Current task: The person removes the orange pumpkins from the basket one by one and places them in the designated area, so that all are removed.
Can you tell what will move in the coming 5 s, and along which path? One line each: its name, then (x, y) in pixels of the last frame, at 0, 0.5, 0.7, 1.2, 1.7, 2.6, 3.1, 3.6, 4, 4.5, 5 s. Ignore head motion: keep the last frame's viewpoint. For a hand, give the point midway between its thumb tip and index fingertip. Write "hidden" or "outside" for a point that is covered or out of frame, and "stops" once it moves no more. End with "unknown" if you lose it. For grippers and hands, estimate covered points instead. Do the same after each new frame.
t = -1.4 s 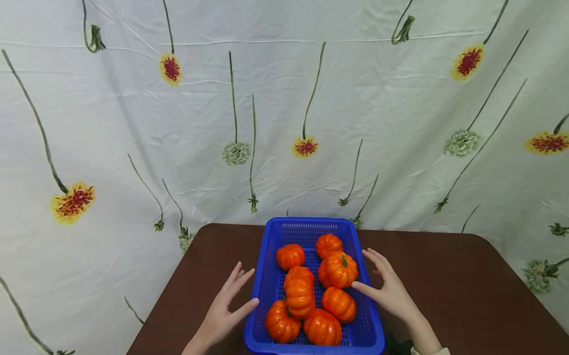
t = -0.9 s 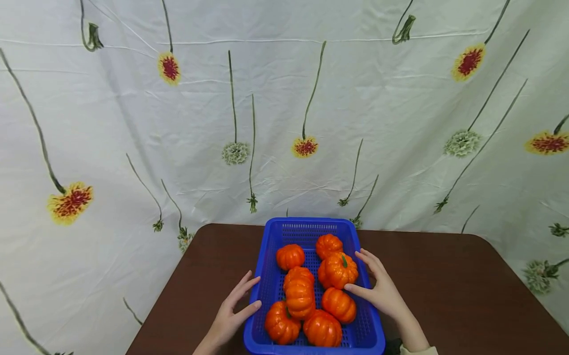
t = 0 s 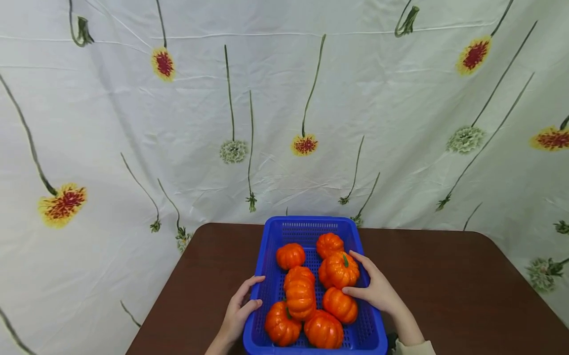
small orange pumpkin: (340, 270) (340, 271) (344, 270) (351, 268) (374, 259) (389, 263) (385, 270) stops
right hand: (334, 268) (337, 270) (340, 270) (346, 268) (368, 260) (382, 263) (378, 268) (376, 271) (381, 269) (384, 256) (382, 258)

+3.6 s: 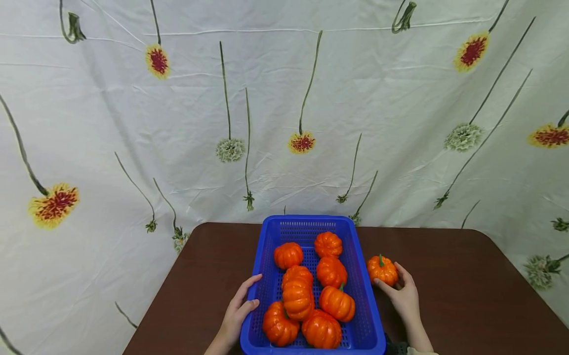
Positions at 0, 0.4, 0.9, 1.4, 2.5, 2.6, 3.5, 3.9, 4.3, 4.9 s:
small orange pumpkin: (298, 300) (298, 300) (298, 300) (298, 300) (298, 300) (298, 300) (298, 299) (298, 299) (297, 301) (316, 291)
right hand: (374, 270) (379, 268) (382, 255) (380, 257) (310, 284) (304, 286) (284, 294) (284, 297) (285, 296) (304, 285)

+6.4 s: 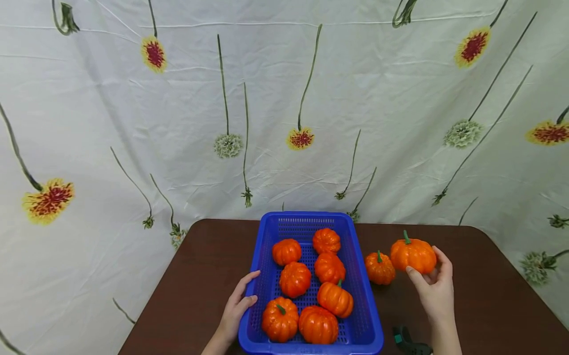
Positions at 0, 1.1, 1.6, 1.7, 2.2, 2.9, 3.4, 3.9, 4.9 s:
small orange pumpkin: (413, 256) (418, 274) (414, 272) (413, 271) (410, 267) stops
right hand: (409, 256) (411, 277) (408, 276) (408, 275) (408, 274) (405, 259) (366, 258) (334, 278) (318, 298)

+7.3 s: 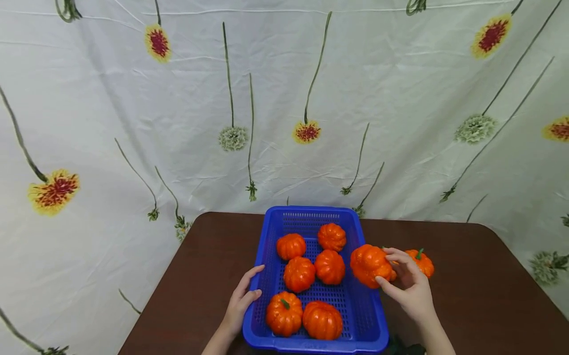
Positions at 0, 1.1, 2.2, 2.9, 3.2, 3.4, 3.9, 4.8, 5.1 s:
small orange pumpkin: (370, 266) (439, 256) (464, 277) (457, 280) (455, 279) (457, 276) (456, 273) (449, 268) (449, 268)
right hand: (370, 268) (441, 258) (457, 270) (448, 270) (448, 271) (451, 274) (451, 280) (452, 274) (452, 265)

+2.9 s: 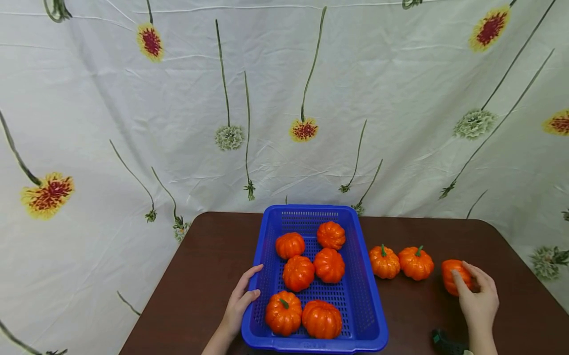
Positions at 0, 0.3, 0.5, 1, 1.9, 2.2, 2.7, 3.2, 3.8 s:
small orange pumpkin: (457, 277) (455, 276) (457, 274) (456, 270) (449, 266) stops
right hand: (448, 267) (448, 269) (451, 271) (451, 277) (452, 271) (452, 262) (418, 250) (367, 256) (331, 282)

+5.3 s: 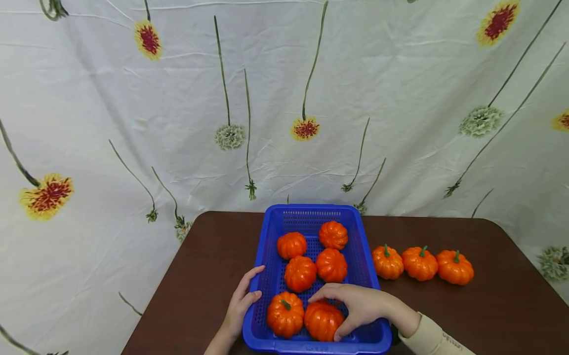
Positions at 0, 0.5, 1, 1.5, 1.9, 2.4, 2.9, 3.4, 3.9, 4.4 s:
small orange pumpkin: (324, 320) (327, 320) (327, 310) (335, 299) (346, 294) (374, 281) (397, 278) (403, 287) (399, 295) (397, 297)
right hand: (311, 318) (314, 317) (314, 310) (325, 295) (339, 289) (367, 278) (390, 276) (396, 285) (390, 294) (390, 294)

